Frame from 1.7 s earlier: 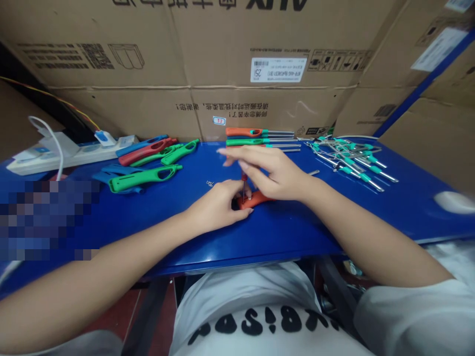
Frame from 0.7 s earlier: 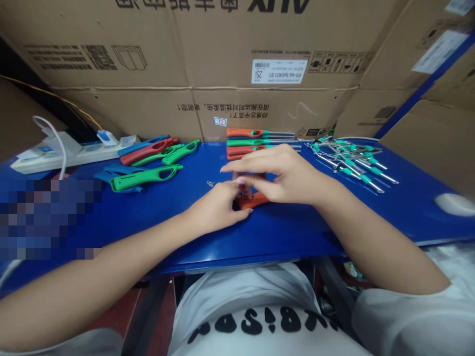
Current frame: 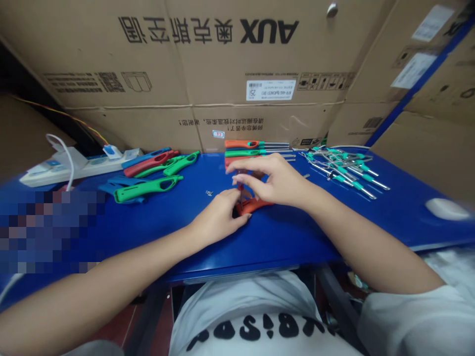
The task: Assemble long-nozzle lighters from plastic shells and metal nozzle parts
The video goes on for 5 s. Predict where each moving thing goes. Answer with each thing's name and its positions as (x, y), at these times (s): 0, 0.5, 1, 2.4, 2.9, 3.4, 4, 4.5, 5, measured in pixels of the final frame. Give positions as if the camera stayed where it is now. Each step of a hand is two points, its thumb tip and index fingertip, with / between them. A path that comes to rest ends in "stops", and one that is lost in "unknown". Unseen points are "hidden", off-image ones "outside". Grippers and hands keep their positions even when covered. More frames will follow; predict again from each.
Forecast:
orange long-nozzle lighter: (257, 205) (263, 203) (253, 158) (250, 162) stops
small red screwdriver: (242, 187) (250, 178) (328, 140) hidden hidden hidden hidden hidden hidden
red lighter shell half (base): hidden hidden hidden hidden hidden (224, 167) (258, 194) (268, 215) (271, 215)
red lighter shell half (cover): hidden hidden hidden hidden hidden (228, 162) (263, 190) stops
left hand: (248, 213)/(245, 208) (242, 211)/(247, 203) (230, 158)/(241, 154) (194, 150)/(190, 139) (150, 171)/(149, 167) (219, 179)/(216, 170) (247, 204)/(247, 190) (244, 201)/(242, 188) (261, 216)/(256, 201)
right hand: (237, 176)/(227, 174) (252, 162)/(246, 159) (323, 138)/(322, 140) (316, 172)/(304, 168) (308, 172)/(305, 167) (275, 172)/(269, 151) (276, 202)/(280, 197) (277, 205)/(282, 204) (324, 161)/(326, 162)

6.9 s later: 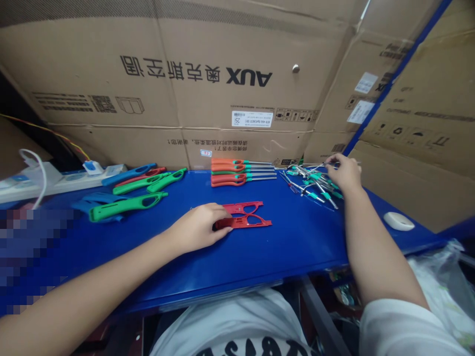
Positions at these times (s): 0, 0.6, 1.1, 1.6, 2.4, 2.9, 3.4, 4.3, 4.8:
metal nozzle with wires and teal collar: hidden hidden hidden (313, 172) (269, 177) (269, 210) (270, 216) (272, 219) (273, 222)
left hand: (229, 228)/(233, 222) (283, 183)/(289, 182) (299, 178)/(304, 178) (301, 177)/(302, 180) (253, 191)/(253, 176) (241, 205)/(238, 202) (240, 216)/(242, 216) stops
right hand: (326, 166)/(326, 165) (322, 169)/(321, 167) (323, 168)/(320, 166) (315, 174)/(312, 173) (280, 180)/(278, 179) (267, 211)/(261, 214) (271, 221)/(271, 218) (274, 219)/(273, 223) (280, 220)/(280, 230)

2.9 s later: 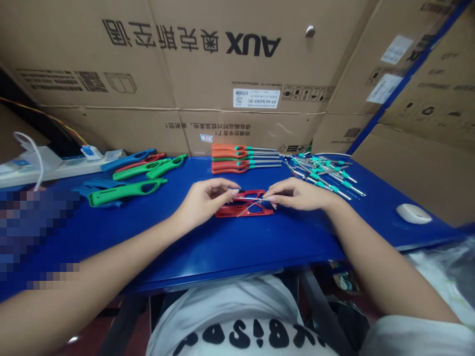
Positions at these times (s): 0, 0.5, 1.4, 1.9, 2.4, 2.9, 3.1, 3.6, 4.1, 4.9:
red lighter shell half (base): (243, 212) (243, 212) (243, 210) (244, 212) (245, 213) (244, 215) (243, 217) (236, 226) (233, 227) (230, 226)
metal nozzle with wires and teal collar: (270, 199) (271, 206) (274, 209) (274, 211) (274, 213) (274, 213) (271, 215) (261, 220) (257, 224) (257, 221)
left hand: (240, 193)/(238, 190) (239, 205)/(242, 204) (239, 208)/(243, 208) (240, 207)/(243, 208) (240, 209)/(245, 210) (239, 212)/(241, 214) (240, 223)/(238, 219) (236, 232)/(247, 224) (237, 228)/(245, 223) (229, 236)/(240, 220)
right hand: (268, 200)/(262, 203) (272, 211)/(272, 207) (276, 209)/(274, 213) (282, 210)/(281, 219) (283, 210)/(286, 221) (284, 211)/(285, 221) (278, 213)/(279, 219) (258, 225)/(255, 225) (256, 229)/(254, 229) (253, 226)/(249, 226)

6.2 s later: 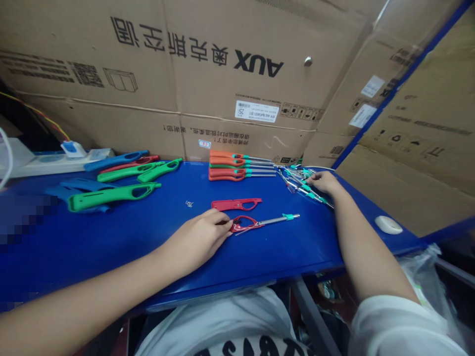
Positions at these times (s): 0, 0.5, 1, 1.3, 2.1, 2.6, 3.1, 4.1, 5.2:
metal nozzle with wires and teal collar: (275, 221) (275, 221) (274, 220) (274, 221) (271, 222) hidden hidden (290, 218) (273, 222)
teal plastic trigger: hidden (306, 164) (278, 179) (277, 180) (255, 205) (247, 224) (243, 227) stops
right hand: (305, 182)/(308, 183) (302, 165)/(304, 169) (274, 180)/(278, 178) (278, 188)/(274, 178) (254, 211)/(256, 202) (251, 226)/(245, 219) (251, 228)/(249, 232) (251, 228)/(250, 232) (299, 183)/(297, 182)

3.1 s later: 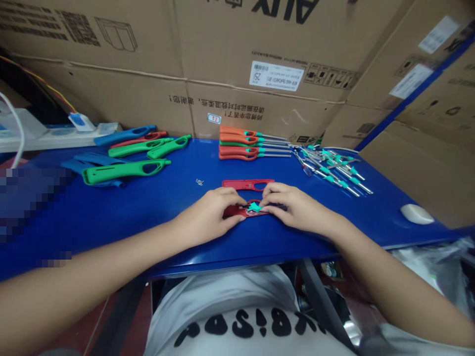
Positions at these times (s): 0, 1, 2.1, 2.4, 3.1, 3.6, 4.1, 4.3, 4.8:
metal nozzle with wires and teal collar: hidden (306, 201) (287, 204) (287, 201) (287, 202) (302, 200) (302, 200) hidden hidden
small metal rod with white tip: hidden hidden hidden hidden (318, 143) (234, 184) (238, 191) (238, 190) (235, 196)
left hand: (245, 215)/(249, 208) (243, 217)/(247, 208) (237, 215)/(251, 206) (240, 210)/(245, 208) (244, 206)/(252, 195) (248, 189)/(253, 193) (246, 197)/(233, 214) (244, 196)/(235, 208) (244, 198)/(244, 201)
right hand: (263, 209)/(260, 212) (263, 209)/(261, 213) (317, 164)/(315, 163) (331, 162)/(329, 159) (316, 146)/(315, 149) (242, 197)/(244, 193) (256, 212)/(251, 215) (253, 203)/(250, 203) (253, 191)/(251, 193)

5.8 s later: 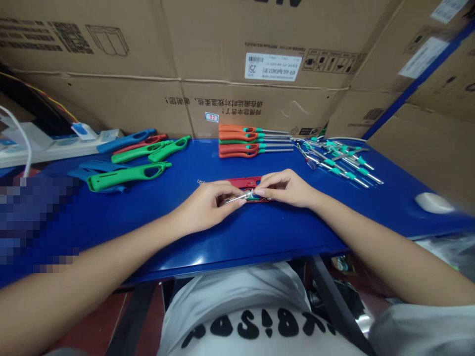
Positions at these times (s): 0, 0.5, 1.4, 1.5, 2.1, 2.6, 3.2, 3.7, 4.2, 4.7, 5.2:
small metal rod with white tip: (239, 198) (243, 200) (247, 197) (247, 197) (247, 195) (248, 194) (236, 197) (239, 199) (243, 202) stops
left hand: (246, 202)/(247, 200) (247, 206)/(252, 203) (249, 203)/(253, 200) (249, 203)/(253, 200) (249, 200)/(252, 196) (252, 199)/(255, 196) (240, 201)/(236, 197) (239, 199)/(240, 198) (246, 203)/(241, 202) (244, 201)/(239, 202) (244, 207)/(249, 200)
right hand: (257, 195)/(254, 196) (256, 197)/(253, 199) (253, 193)/(258, 195) (253, 193)/(258, 195) (253, 188)/(255, 193) (253, 188)/(256, 194) (260, 180)/(257, 188) (258, 189)/(255, 187) (250, 196)/(252, 185) (249, 197)/(250, 187) (273, 196)/(271, 191)

